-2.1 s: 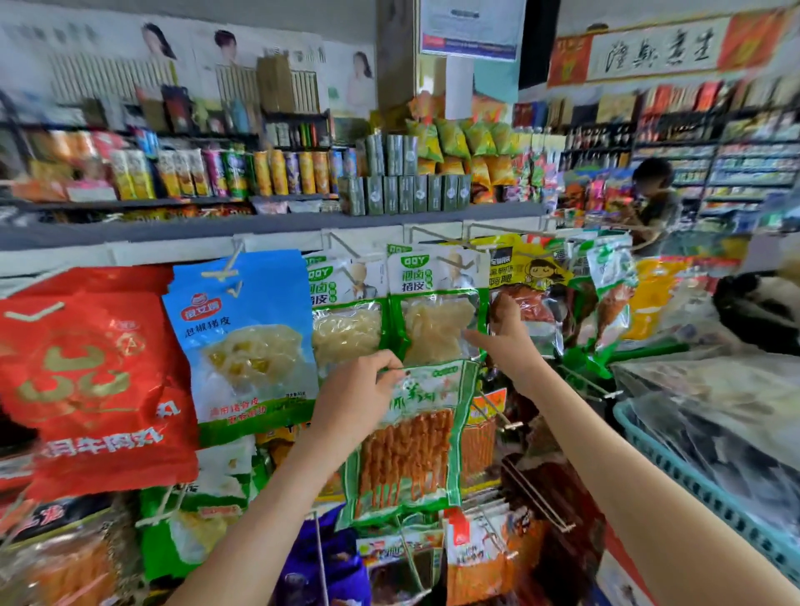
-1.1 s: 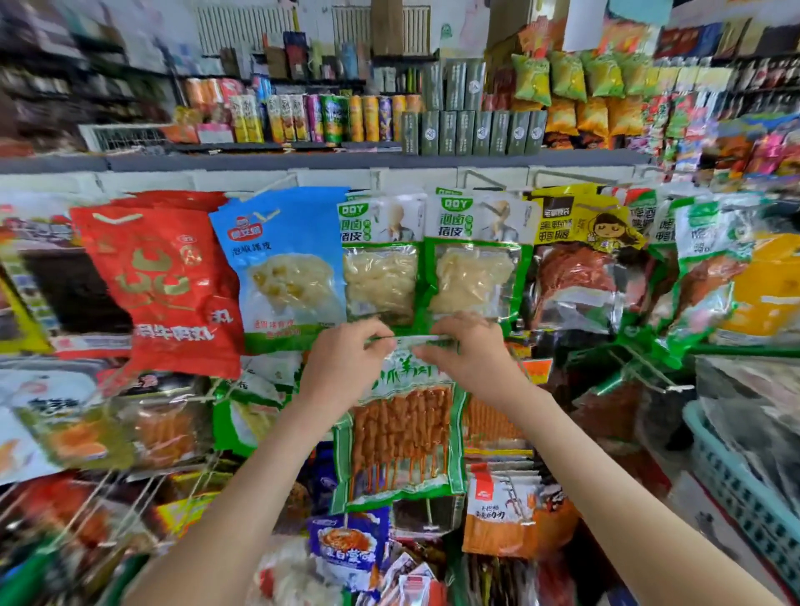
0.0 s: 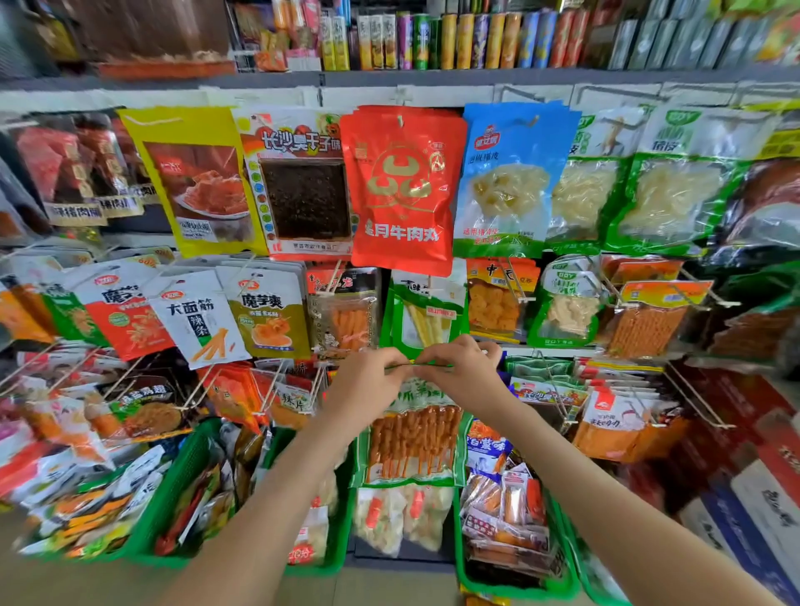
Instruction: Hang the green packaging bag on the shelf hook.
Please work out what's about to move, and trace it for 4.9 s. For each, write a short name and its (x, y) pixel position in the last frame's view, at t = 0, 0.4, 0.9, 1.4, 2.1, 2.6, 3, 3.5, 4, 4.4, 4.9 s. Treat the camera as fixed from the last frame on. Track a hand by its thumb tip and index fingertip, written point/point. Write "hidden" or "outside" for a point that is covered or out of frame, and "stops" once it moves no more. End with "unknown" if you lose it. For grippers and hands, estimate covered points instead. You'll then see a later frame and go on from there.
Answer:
green bag of skewered snacks: (412, 431) (425, 406) (379, 371) (373, 366) (372, 350) (381, 335) (381, 338) (426, 379) (550, 457) (563, 435) (565, 444)
green and white bamboo shoot bag: (425, 315) (425, 315) (425, 315) (448, 341) (431, 323) (434, 318) (418, 308) (424, 314) stops
left hand: (417, 362)/(413, 366) (414, 362)/(415, 366) (375, 340)/(377, 344) (390, 329)/(392, 331) (387, 316)/(391, 319) (392, 309)/(396, 313) (391, 316)/(393, 320) (443, 351)/(442, 357) (538, 420)/(536, 422) (545, 419)/(541, 421) (543, 436)/(543, 437)
right hand: (413, 361)/(416, 366) (484, 331)/(482, 315) (435, 307)/(454, 265) (432, 302)/(441, 310) (437, 291)/(434, 293) (439, 291)/(435, 294) (422, 291)/(457, 260) (449, 358)/(450, 362) (566, 421)/(559, 419) (592, 411)/(582, 393) (566, 404)/(560, 394)

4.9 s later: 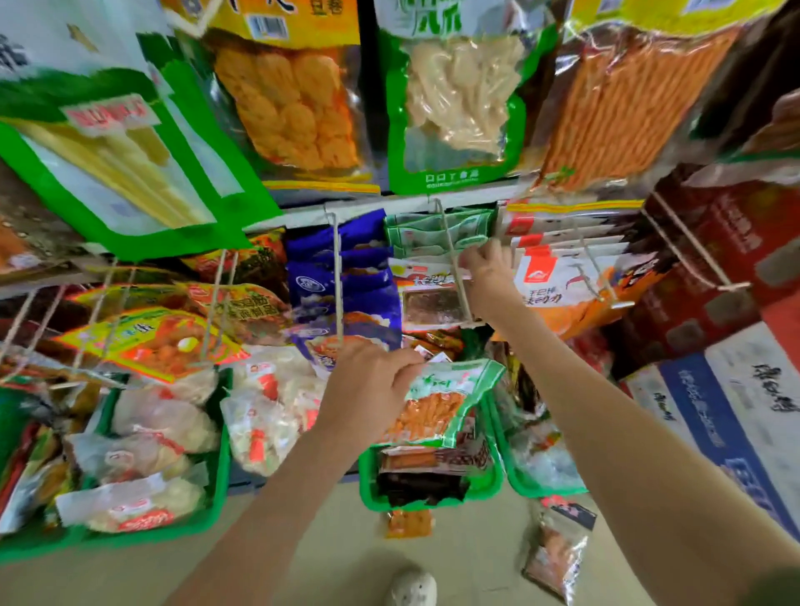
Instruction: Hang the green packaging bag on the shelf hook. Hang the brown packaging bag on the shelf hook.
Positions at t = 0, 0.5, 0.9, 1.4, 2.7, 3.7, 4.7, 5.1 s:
green bag of skewered snacks: (431, 406) (436, 413) (467, 370) (477, 332) (462, 266) stops
brown dried tofu bag with white border: (432, 297) (486, 382) (546, 380) (489, 404) outside hidden hidden hidden
left hand: (416, 366)/(419, 365) (430, 365)/(427, 373) (460, 327)/(459, 331) (459, 310)/(458, 311) outside/(55, 393) unknown
right hand: (477, 286)/(468, 270) (491, 326)/(478, 325) (579, 366)/(555, 366) (553, 392)/(497, 348) outside/(20, 331) unknown

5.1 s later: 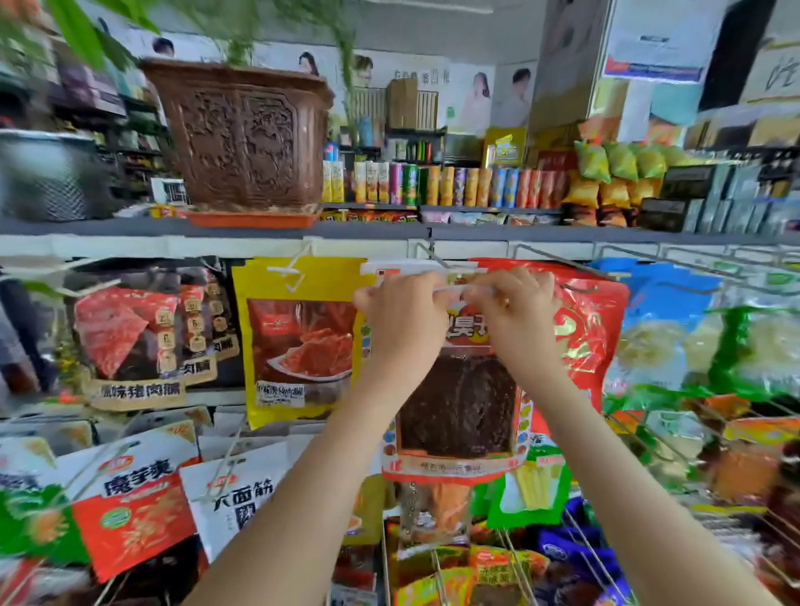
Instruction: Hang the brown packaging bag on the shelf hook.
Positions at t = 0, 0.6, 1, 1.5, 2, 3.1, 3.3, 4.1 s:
brown dried tofu bag with white border: (455, 394) (445, 389) (438, 388) (424, 340) (427, 356) stops
left hand: (448, 276)/(447, 278) (433, 261)/(436, 267) (414, 306)/(426, 273) (457, 388)/(450, 343) (737, 575)/(725, 516) outside outside outside
right hand: (472, 283)/(465, 288) (452, 270)/(448, 279) (449, 286)/(458, 256) (461, 397)/(459, 365) (765, 582)/(749, 525) outside outside outside

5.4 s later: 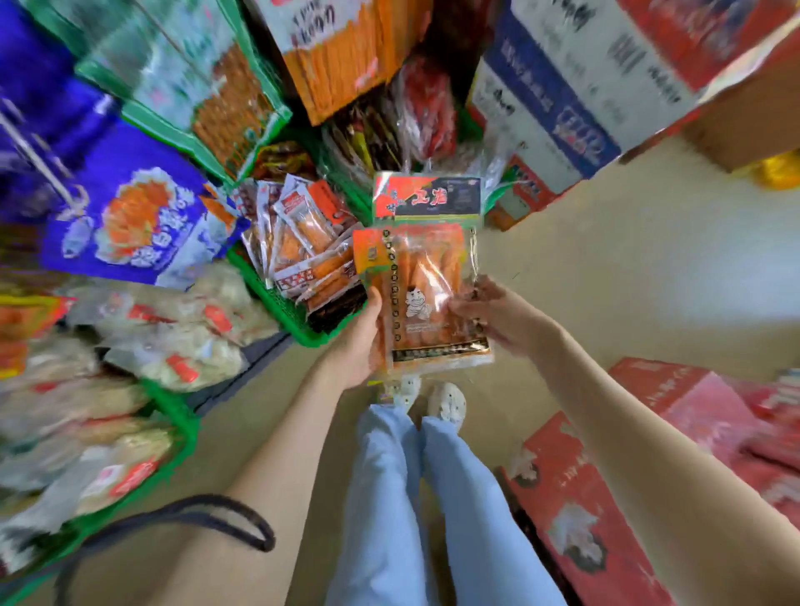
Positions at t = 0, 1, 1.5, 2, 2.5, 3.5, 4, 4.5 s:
clear spicy strip bag with red and black header: (429, 272) outside hidden hidden hidden hidden hidden hidden
orange tofu roll bag: (388, 294) outside outside outside outside outside outside outside
left hand: (385, 282)/(405, 296) outside unknown
right hand: (450, 312)/(458, 298) outside unknown

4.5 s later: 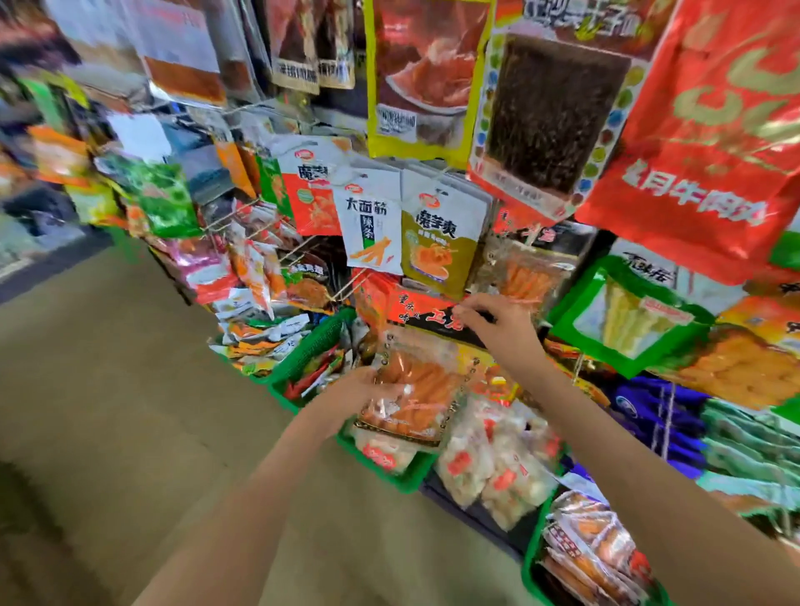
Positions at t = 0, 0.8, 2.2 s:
clear spicy strip bag with red and black header: (419, 371) (507, 270) (488, 243)
left hand: (413, 383)/(405, 374) (504, 242)/(509, 243) (527, 112)/(523, 104)
right hand: (454, 307)/(453, 319) (534, 243)/(528, 251) (601, 132)/(606, 118)

